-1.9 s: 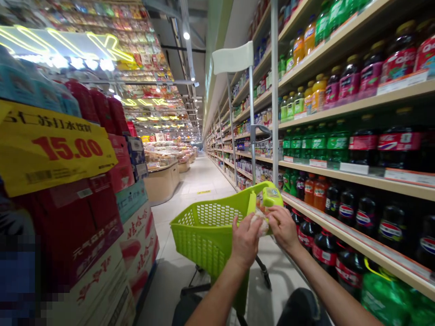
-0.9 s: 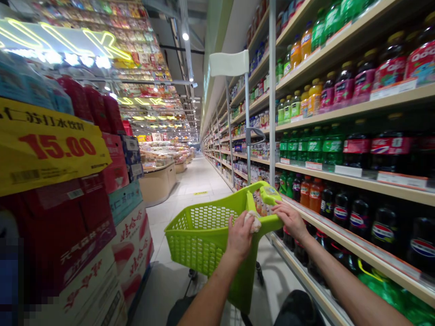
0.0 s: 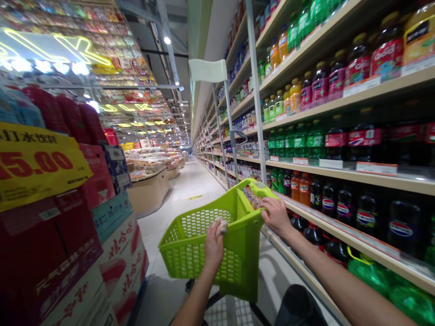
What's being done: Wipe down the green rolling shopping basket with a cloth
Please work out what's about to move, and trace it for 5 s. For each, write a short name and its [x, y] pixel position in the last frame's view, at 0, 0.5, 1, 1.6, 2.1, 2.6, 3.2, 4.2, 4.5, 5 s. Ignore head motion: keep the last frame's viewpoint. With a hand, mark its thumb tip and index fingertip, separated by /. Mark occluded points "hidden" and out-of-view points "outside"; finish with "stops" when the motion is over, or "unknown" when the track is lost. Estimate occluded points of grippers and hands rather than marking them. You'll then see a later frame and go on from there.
green rolling shopping basket: [216, 240] [218, 239] [217, 238] [220, 240] [222, 242] [224, 242] [225, 243] [229, 240] stops
small white cloth: [222, 226] [244, 230] [253, 237] [264, 227] [278, 215] [265, 197] [254, 247] [209, 250] [206, 271] [175, 275]
left hand: [219, 233]/[221, 221] [238, 231]/[246, 225] [220, 254]/[217, 229] [226, 259]/[223, 231] [227, 261]/[223, 232] [228, 261]/[221, 234] [221, 266]/[216, 238] [187, 280]/[185, 252] [175, 288]/[176, 258] [160, 297]/[158, 270]
right hand: [261, 213]/[257, 210] [246, 232]/[244, 216] [262, 242]/[250, 236] [273, 239]/[262, 229] [280, 226]/[273, 213] [265, 214]/[257, 204] [262, 248]/[247, 242] [219, 261]/[206, 255] [205, 279]/[197, 272] [176, 291]/[168, 286]

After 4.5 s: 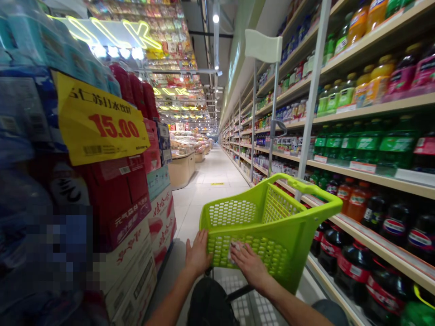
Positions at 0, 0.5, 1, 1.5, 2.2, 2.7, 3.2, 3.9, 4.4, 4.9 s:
small white cloth: [235, 250] [208, 244] [225, 231] [252, 241] [265, 221] [285, 209] [310, 201] [286, 213] [292, 208] [300, 205]
left hand: [208, 255]/[208, 231] [194, 257]/[193, 235] [204, 247]/[203, 227] [235, 244]/[235, 222] [247, 247]/[246, 223] [247, 254]/[247, 225] [247, 254]/[246, 225] [246, 254]/[246, 225] [248, 253]/[247, 224] [251, 253]/[250, 225]
right hand: [234, 256]/[227, 248] [208, 257]/[201, 251] [228, 249]/[222, 241] [253, 252]/[246, 243] [269, 235]/[260, 226] [288, 220]/[279, 212] [306, 213]/[296, 207] [294, 218]/[283, 213] [297, 216]/[287, 210] [298, 215]/[289, 209]

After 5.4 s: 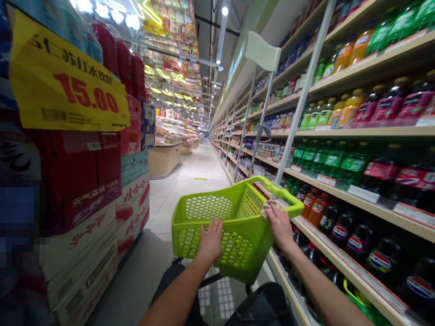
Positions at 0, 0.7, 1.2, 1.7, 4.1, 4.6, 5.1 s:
green rolling shopping basket: [231, 230] [233, 230] [231, 231] [230, 230] [233, 222] [234, 219] [233, 217]
small white cloth: [269, 208] [245, 217] [254, 212] [269, 207] [250, 213] [235, 216] [230, 220]
left hand: [218, 248]/[222, 221] [216, 251]/[221, 222] [215, 251]/[221, 222] [215, 250]/[221, 222] [202, 245]/[202, 221] [200, 250]/[199, 225] [202, 252]/[204, 227]
right hand: [266, 218]/[260, 212] [253, 223]/[244, 216] [255, 218]/[249, 214] [266, 215]/[260, 209] [250, 219]/[243, 212] [235, 222]/[229, 216] [234, 226]/[226, 219]

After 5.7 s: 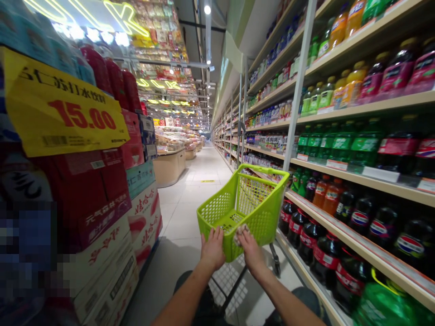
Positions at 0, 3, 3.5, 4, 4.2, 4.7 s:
small white cloth: [241, 234] [244, 232] [235, 229] [258, 228] [237, 229] [242, 227]
right hand: [246, 244]/[236, 234] [248, 236]/[240, 230] [241, 237]/[231, 227] [254, 234]/[248, 226] [241, 236]/[235, 229] [248, 235]/[241, 228]

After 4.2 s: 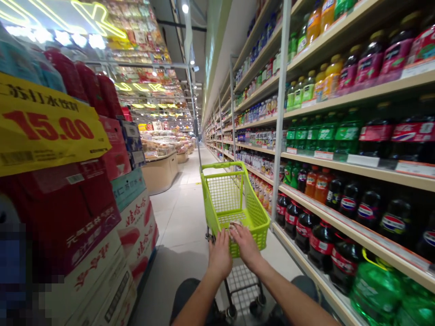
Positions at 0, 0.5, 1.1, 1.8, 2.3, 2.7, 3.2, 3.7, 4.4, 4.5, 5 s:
small white cloth: [234, 228] [239, 226] [260, 223] [237, 232] [247, 227] [261, 225] [264, 230] [242, 250] [228, 227] [232, 228] [235, 227]
left hand: [226, 253]/[228, 230] [221, 252]/[225, 229] [224, 251]/[227, 230] [221, 255]/[221, 231] [225, 263]/[227, 238] [238, 262]/[241, 238] [238, 265]/[241, 240] [223, 259]/[225, 234] [221, 248]/[220, 225] [227, 247]/[227, 225] [228, 254]/[230, 231]
right hand: [239, 234]/[232, 228] [245, 233]/[237, 226] [260, 233]/[252, 224] [242, 240]/[233, 232] [252, 246]/[243, 238] [270, 243]/[259, 231] [273, 245]/[262, 233] [249, 255]/[238, 247] [233, 235]/[224, 228] [232, 232]/[226, 228] [240, 234]/[231, 229]

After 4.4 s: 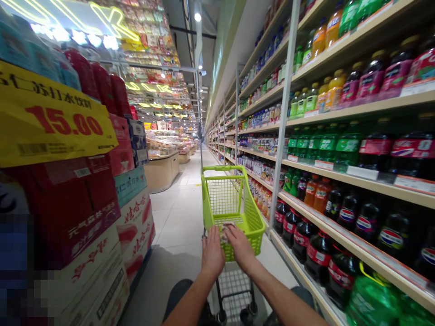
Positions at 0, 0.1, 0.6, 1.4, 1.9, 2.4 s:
small white cloth: [226, 232] [230, 233] [233, 232] [254, 228] [248, 229] [251, 230]
left hand: [218, 252]/[218, 229] [224, 252]/[225, 229] [224, 259]/[228, 235] [221, 262]/[227, 236] [222, 265]/[227, 237] [227, 266]/[230, 237]
right hand: [230, 240]/[222, 232] [230, 237]/[224, 232] [237, 240]/[229, 233] [256, 235]/[250, 228] [253, 236]/[246, 229] [256, 239]/[248, 230]

